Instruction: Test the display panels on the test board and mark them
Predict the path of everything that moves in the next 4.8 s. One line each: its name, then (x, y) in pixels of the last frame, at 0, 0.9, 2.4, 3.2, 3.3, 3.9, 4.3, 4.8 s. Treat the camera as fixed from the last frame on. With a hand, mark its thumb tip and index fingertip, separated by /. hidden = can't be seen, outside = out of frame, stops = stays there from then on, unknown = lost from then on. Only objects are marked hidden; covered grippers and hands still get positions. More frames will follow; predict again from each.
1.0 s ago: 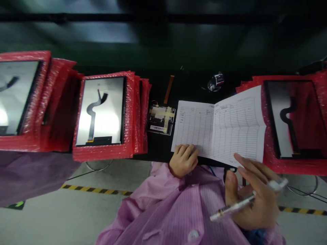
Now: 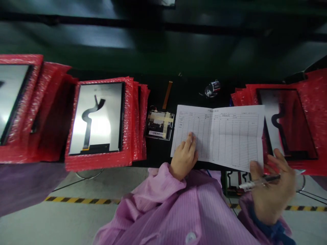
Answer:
white paper record form: (215, 136) (214, 136) (214, 136) (196, 134) (196, 134) (191, 135) (201, 131) (204, 131)
clear marker pen: (268, 180) (260, 220) hidden (216, 181) (226, 186) (211, 146) (224, 158) (220, 141)
left hand: (196, 150)/(196, 137) (197, 147)/(197, 137) (195, 150)/(200, 143) (195, 150)/(199, 142) (195, 150)/(199, 144) (171, 159)/(172, 151) (175, 154)/(171, 143) (191, 155)/(192, 145)
right hand: (249, 161)/(266, 155) (240, 176)/(248, 174) unknown

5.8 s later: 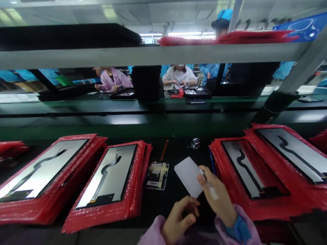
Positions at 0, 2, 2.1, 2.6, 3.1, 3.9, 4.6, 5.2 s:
white paper record form: (189, 176) (189, 176) (189, 176) (192, 178) (185, 163) (171, 175) (165, 173) (165, 177)
test board with orange ribbon cable: (156, 175) (156, 175) (156, 175) (158, 174) (159, 172) (158, 173) (161, 171) (163, 174)
left hand: (194, 215)/(199, 206) (192, 197)/(194, 195) (191, 197)/(193, 195) (167, 182)/(149, 169) (164, 180)/(149, 163) (165, 183)/(146, 171) (171, 183)/(153, 173) (167, 183)/(152, 174)
right hand: (199, 176)/(198, 171) (194, 105)/(189, 100) (183, 162)/(180, 151) (198, 184)/(202, 171) (192, 163)/(192, 155) (180, 172)/(181, 164) (178, 172)/(178, 167) (205, 190)/(203, 182)

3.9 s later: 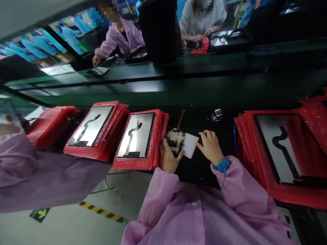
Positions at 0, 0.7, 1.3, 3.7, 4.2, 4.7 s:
white paper record form: (188, 144) (182, 142) (181, 149) stops
left hand: (182, 149)/(165, 138) (188, 150)/(171, 140) (184, 150)/(171, 141) (177, 143)/(183, 135) (193, 118)/(202, 111) unknown
right hand: (196, 142)/(199, 135) (194, 142)/(195, 137) (223, 164)/(222, 157) unknown

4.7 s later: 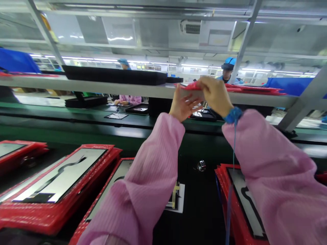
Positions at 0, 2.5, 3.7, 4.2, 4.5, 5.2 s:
display panel with flex cable: hidden hidden (195, 191) (201, 207) (201, 202) (201, 198)
red bubble-wrap sleeve: (194, 86) (219, 224) hidden (199, 210) (200, 203) (200, 203)
left hand: (185, 86)/(195, 93) outside unknown

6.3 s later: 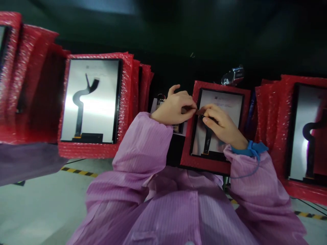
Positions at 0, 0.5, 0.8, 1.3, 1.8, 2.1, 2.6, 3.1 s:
left hand: (192, 108)/(194, 111) (189, 106)/(190, 111) (187, 106)/(190, 111) (198, 114)/(194, 118) (193, 107)/(190, 106) (182, 131)/(180, 122) (182, 131)/(181, 121) (186, 138)/(188, 127)
right hand: (202, 118)/(206, 124) (201, 117)/(204, 123) (200, 118)/(203, 123) (200, 118)/(203, 123) (200, 117)/(201, 122) (215, 109)/(209, 110) (242, 156)/(241, 148) (228, 163)/(239, 148)

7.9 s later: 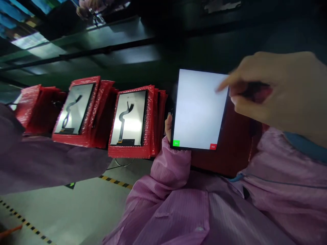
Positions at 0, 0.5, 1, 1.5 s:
display panel with flex cable: (199, 110) (203, 114) (207, 117) (211, 122)
clear protective film: (200, 110) (210, 111) (219, 111) (214, 116)

